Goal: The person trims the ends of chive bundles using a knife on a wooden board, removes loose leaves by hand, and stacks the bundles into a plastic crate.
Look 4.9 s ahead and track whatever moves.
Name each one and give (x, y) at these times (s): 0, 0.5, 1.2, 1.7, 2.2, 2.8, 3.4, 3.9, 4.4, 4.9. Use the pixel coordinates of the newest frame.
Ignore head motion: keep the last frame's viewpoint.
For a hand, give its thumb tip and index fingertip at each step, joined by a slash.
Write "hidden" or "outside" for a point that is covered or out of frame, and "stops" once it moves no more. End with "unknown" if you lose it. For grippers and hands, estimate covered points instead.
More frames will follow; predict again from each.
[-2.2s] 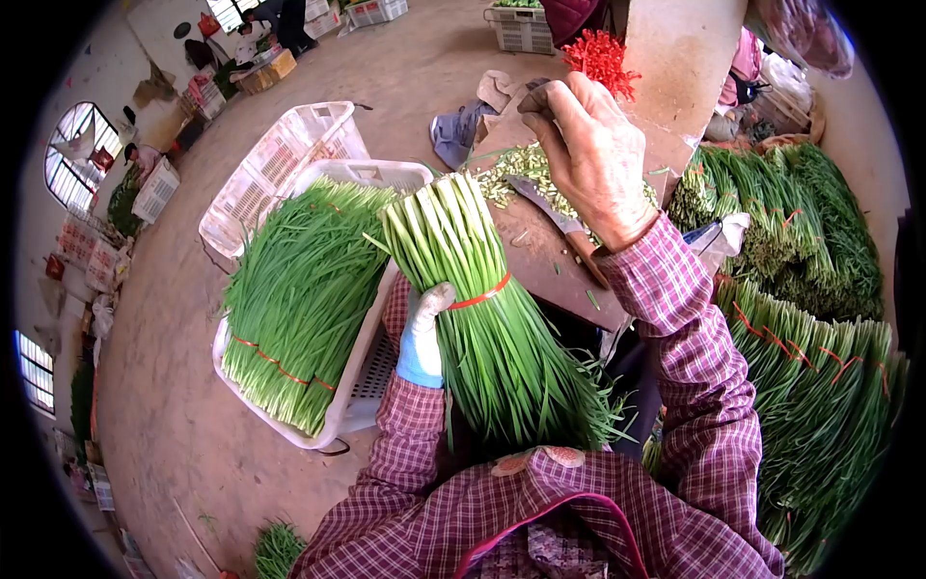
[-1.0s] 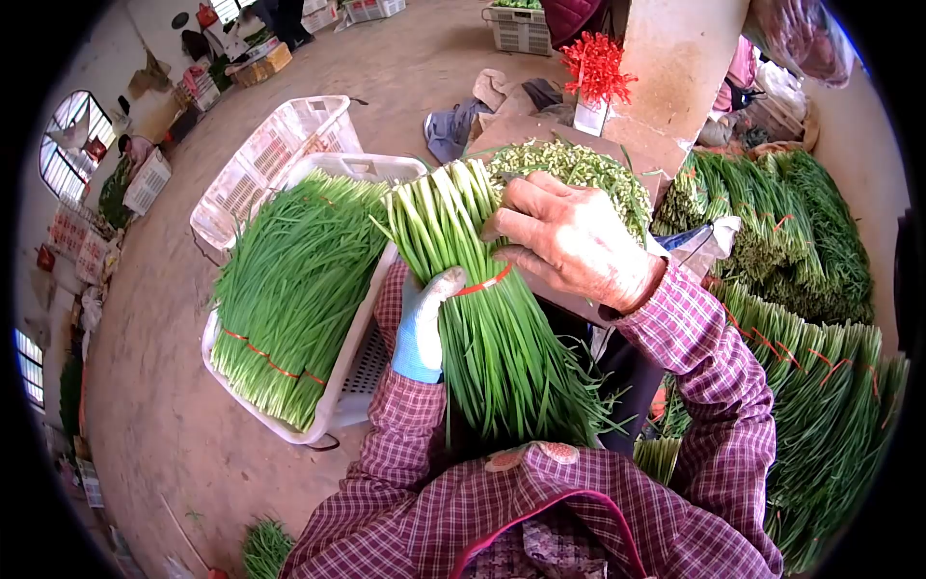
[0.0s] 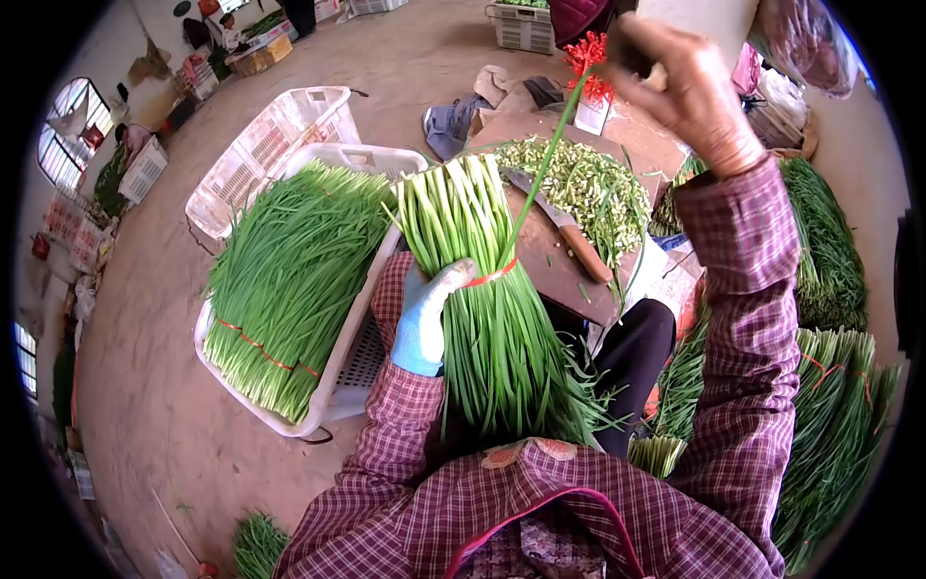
chive bundle tied with red band: (492, 301) (493, 299) (454, 291) (477, 198) (564, 254) (510, 312) (510, 315) (475, 305) (477, 313) (484, 313)
loose chive leaf: (550, 152) (592, 53) outside hidden hidden hidden hidden hidden hidden hidden
left hand: (458, 270)/(462, 246) (493, 254)/(477, 220) (435, 244)/(410, 214) (528, 204)/(403, 117) (507, 386)/(488, 292) (446, 257)/(462, 217) (467, 253)/(476, 220) (408, 246)/(422, 216) (418, 249)/(429, 213) (428, 253)/(436, 216)
right hand: (605, 67)/(623, 52) (518, 155)/(529, 119) (696, 4)/outside (491, 234)/(536, 136) (606, 216)/(541, 207) (556, 249)/(535, 235) (485, 124)/(518, 119) unknown

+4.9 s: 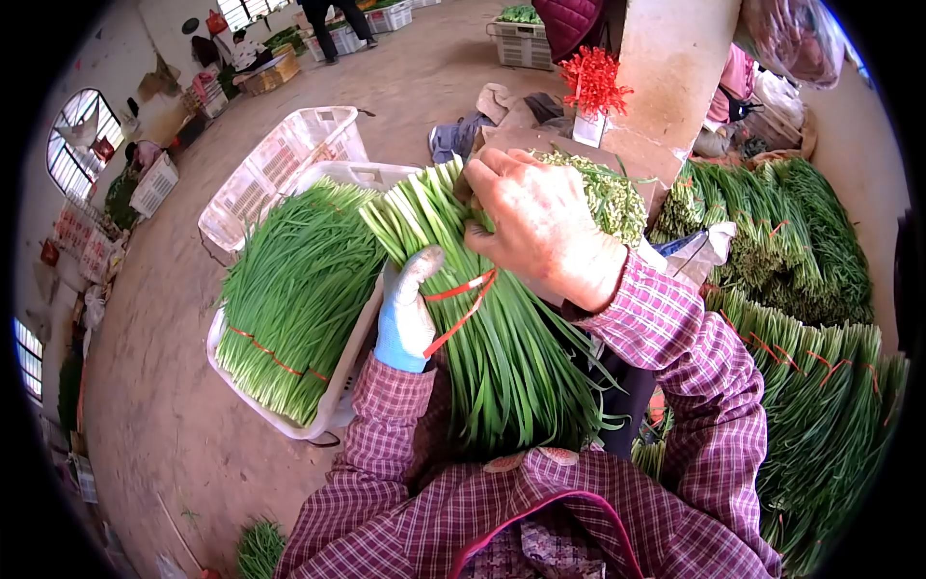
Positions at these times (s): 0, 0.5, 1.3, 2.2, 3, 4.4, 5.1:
chive bundle tied with red band: (480, 311) (491, 310) (505, 321) (508, 316) (509, 320) hidden (494, 310)
left hand: (428, 255)/(436, 223) (439, 253)/(436, 215) (463, 279)/(469, 250) (464, 263)/(455, 224) (468, 263)/(468, 232) unknown
right hand: (480, 220)/(482, 190) (475, 205)/(485, 180) (482, 84)/(501, 67) (514, 233)/(515, 199) (495, 21)/(499, 16) unknown

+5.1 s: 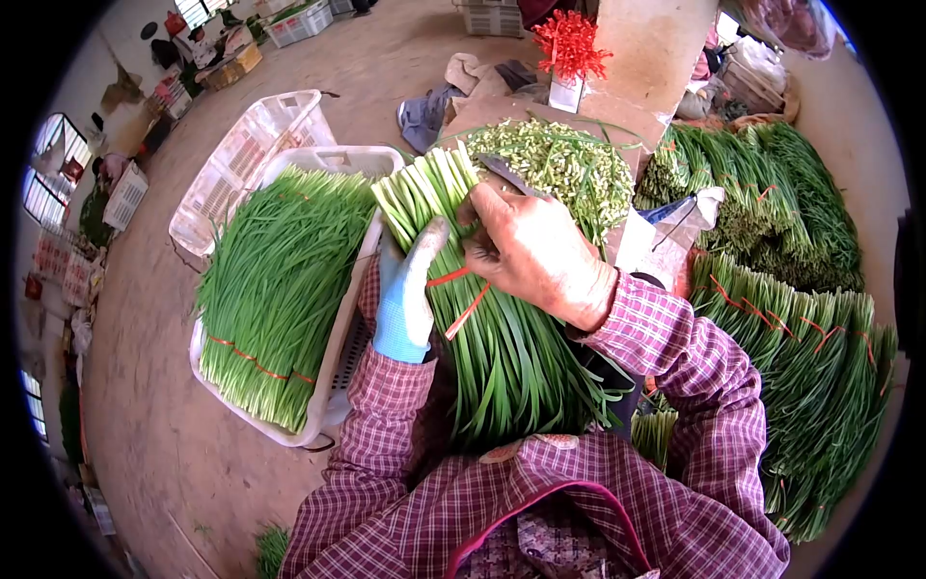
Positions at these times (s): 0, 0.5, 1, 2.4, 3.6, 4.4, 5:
chive bundle tied with red band: (480, 301) (478, 299) (489, 298) (431, 197) (342, 161) (191, 169) (159, 234)
left hand: (433, 228)/(421, 197) (426, 231)/(417, 204) (444, 229)/(426, 194) (313, 50)/(320, 37) (214, 145)/(227, 118) (203, 316)/(204, 322) (218, 321)/(228, 337)
right hand: (478, 246)/(485, 219) (505, 153)/(541, 147) (471, 65)/(489, 59) (670, 46)/(670, 12) (474, 131)/(499, 12) (233, 158)/(176, 148) (164, 227)/(139, 227)

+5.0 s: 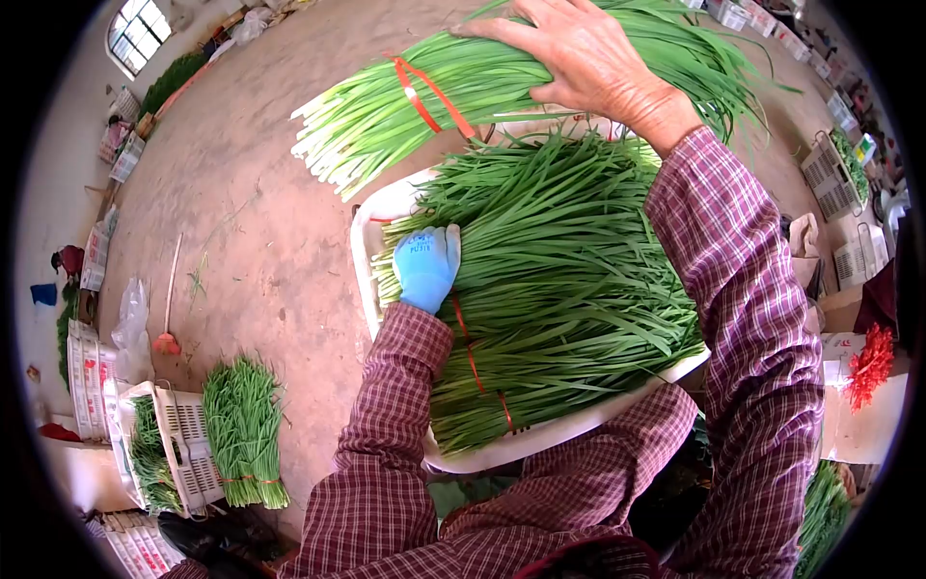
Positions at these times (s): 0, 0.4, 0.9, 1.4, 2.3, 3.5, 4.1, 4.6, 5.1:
chive bundle tied with red band: (506, 75) (500, 113) (485, 182) (497, 178) (509, 182) (510, 184) (486, 192) (494, 192) (523, 194)
left hand: (451, 227)/(441, 246) (452, 229)/(443, 244) (454, 237)/(445, 239) (432, 176)/(423, 177) (427, 202)/(421, 201) (519, 172)/(508, 149) (427, 209)/(418, 193) (434, 208)/(423, 180) (468, 309)/(459, 274)
right hand: (523, 74)/(480, 26) (507, 109)/(455, 74) (488, 203)/(451, 162) (488, 203)/(459, 158) (503, 166)/(504, 165) (623, 149)/(629, 131) (484, 196)/(484, 173) (504, 230)/(503, 192) (545, 299)/(540, 266)

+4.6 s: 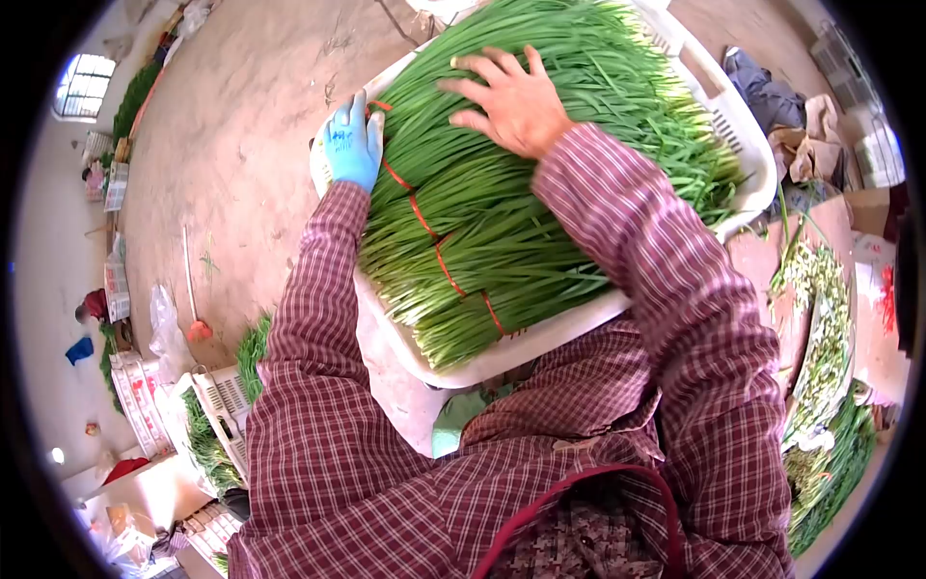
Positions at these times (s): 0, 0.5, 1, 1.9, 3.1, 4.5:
chive bundle tied with red band: (441, 84) (505, 74) stops
left hand: (382, 118)/(365, 94) (441, 213)/(423, 178) (513, 262)/(506, 200) (742, 132)/(739, 100) (886, 291)/(898, 265) unknown
right hand: (454, 119)/(446, 81) (526, 187)/(511, 151) (607, 178)/(611, 133) (709, 535)/(718, 530) outside unknown

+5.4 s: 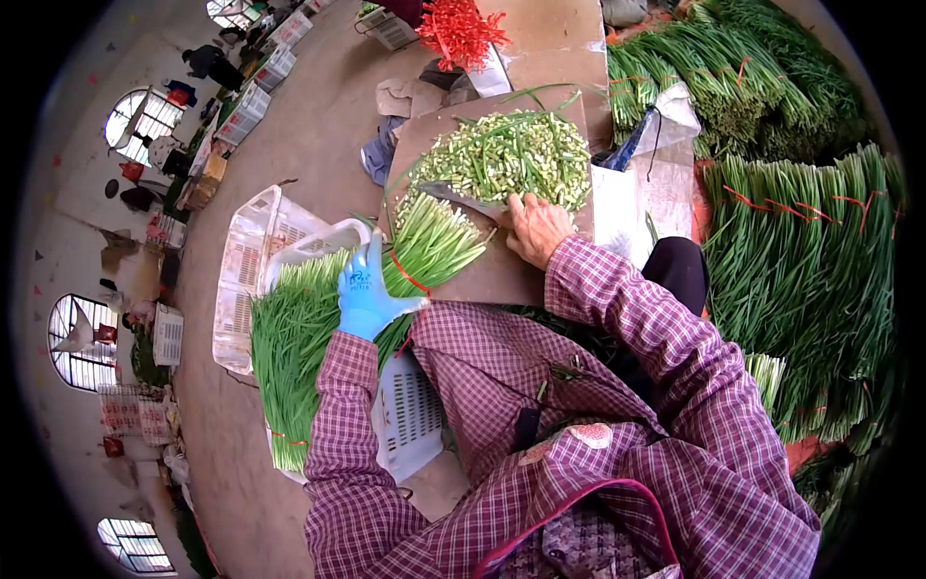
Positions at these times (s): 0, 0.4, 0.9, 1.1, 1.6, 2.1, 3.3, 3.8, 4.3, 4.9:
chive bundle tied with red band: (383, 297) (376, 285) (368, 293) (365, 293) (361, 294) (359, 285) (390, 280) (414, 286) (408, 395) (429, 355)
knife with wooden handle: (489, 210) (491, 200) (496, 256) (496, 258) (498, 259) (494, 247) (474, 217) (502, 207) (506, 206) (494, 210)
left hand: (421, 302)/(374, 230) (463, 275)/(411, 206) (464, 265)/(423, 218) (465, 265)/(423, 218) (467, 265)/(430, 219) (468, 265)/(436, 227) (464, 264)/(431, 214) (426, 307)/(393, 236) (387, 406)/(385, 328) (422, 351)/(411, 310)
right hand: (512, 237)/(519, 208) (525, 257)/(539, 240) (523, 298)/(537, 288) (527, 301)/(538, 289) (530, 303)/(542, 294) (515, 284)/(530, 268) (499, 235)/(501, 220) (521, 229)/(517, 196) (513, 258)/(518, 249) (521, 245)/(524, 216)

